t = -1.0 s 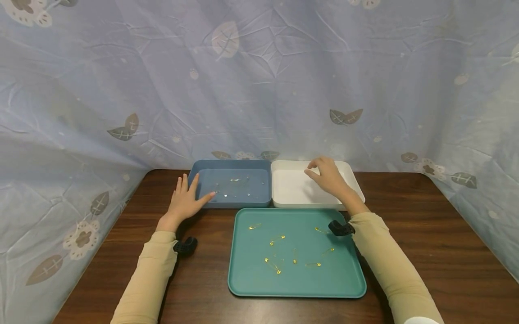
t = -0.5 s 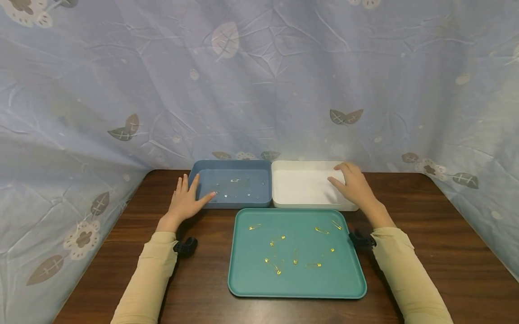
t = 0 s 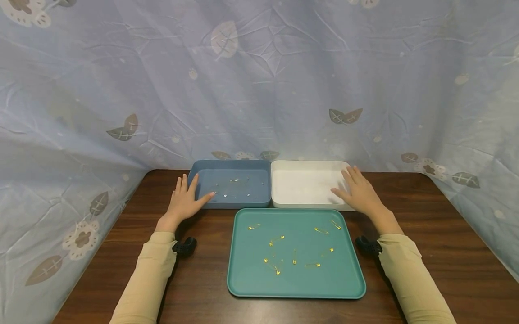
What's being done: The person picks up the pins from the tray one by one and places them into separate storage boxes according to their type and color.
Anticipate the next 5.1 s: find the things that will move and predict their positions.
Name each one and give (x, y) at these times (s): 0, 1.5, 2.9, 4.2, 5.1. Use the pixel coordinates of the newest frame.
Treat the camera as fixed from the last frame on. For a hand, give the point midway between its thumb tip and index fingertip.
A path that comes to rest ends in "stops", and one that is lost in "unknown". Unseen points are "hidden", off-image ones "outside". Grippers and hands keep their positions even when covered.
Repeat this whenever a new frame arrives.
gold safety pin: (254, 227) (254, 227) (254, 227) (274, 200) (287, 175)

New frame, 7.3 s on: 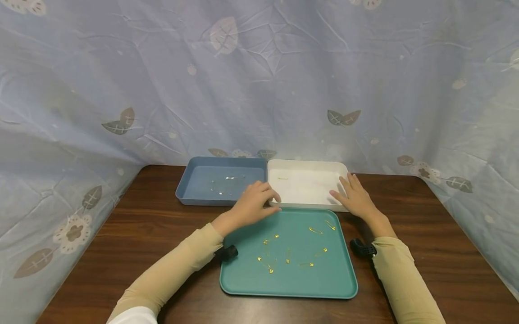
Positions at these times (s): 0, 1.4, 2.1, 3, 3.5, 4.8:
gold safety pin: (273, 237) (273, 237) (274, 236) (284, 203) (290, 180) hidden
left hand: (279, 206) (268, 238) (269, 235) (277, 203) (285, 180) (298, 165)

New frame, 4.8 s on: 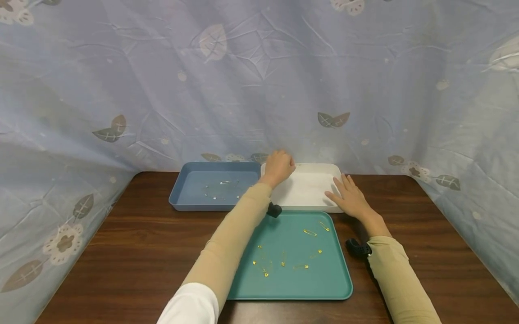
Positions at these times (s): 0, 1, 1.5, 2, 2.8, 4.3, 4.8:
gold safety pin: (261, 250) (261, 250) (261, 250) (261, 250) (261, 250) (267, 243) (276, 229)
left hand: (291, 167) (294, 166) (285, 174) (276, 187) (269, 225) (264, 242) (274, 228)

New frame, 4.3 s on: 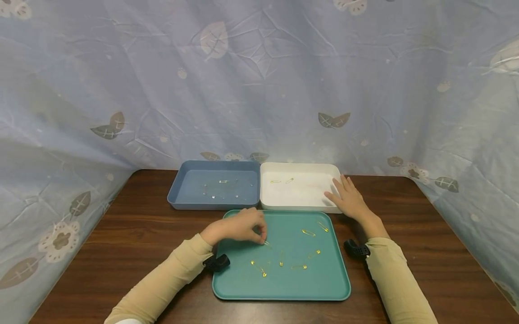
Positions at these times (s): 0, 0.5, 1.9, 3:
gold safety pin: (266, 243) (276, 229) (281, 174) hidden
left hand: (263, 242) (273, 228) (284, 171) (280, 163)

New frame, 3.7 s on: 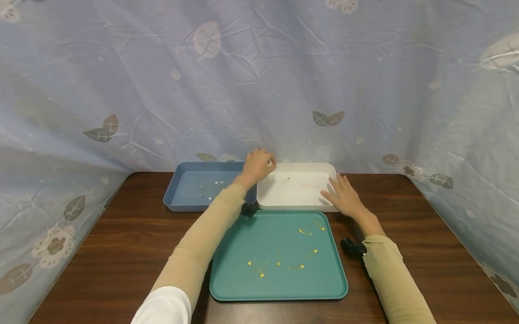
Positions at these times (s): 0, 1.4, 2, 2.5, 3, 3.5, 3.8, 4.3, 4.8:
gold safety pin: (253, 265) (253, 265) (253, 265) (253, 265) (253, 265) (253, 266) (254, 265) (258, 266) (265, 256)
left hand: (275, 166) (252, 204) (256, 238) (253, 258) (249, 264) (248, 264) (251, 263) (253, 266) (261, 255)

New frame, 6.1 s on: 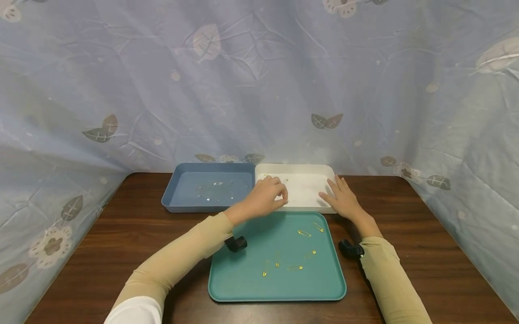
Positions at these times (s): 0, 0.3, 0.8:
gold safety pin: (289, 201) (294, 189) (300, 176)
left hand: (285, 201) (290, 190) (297, 174)

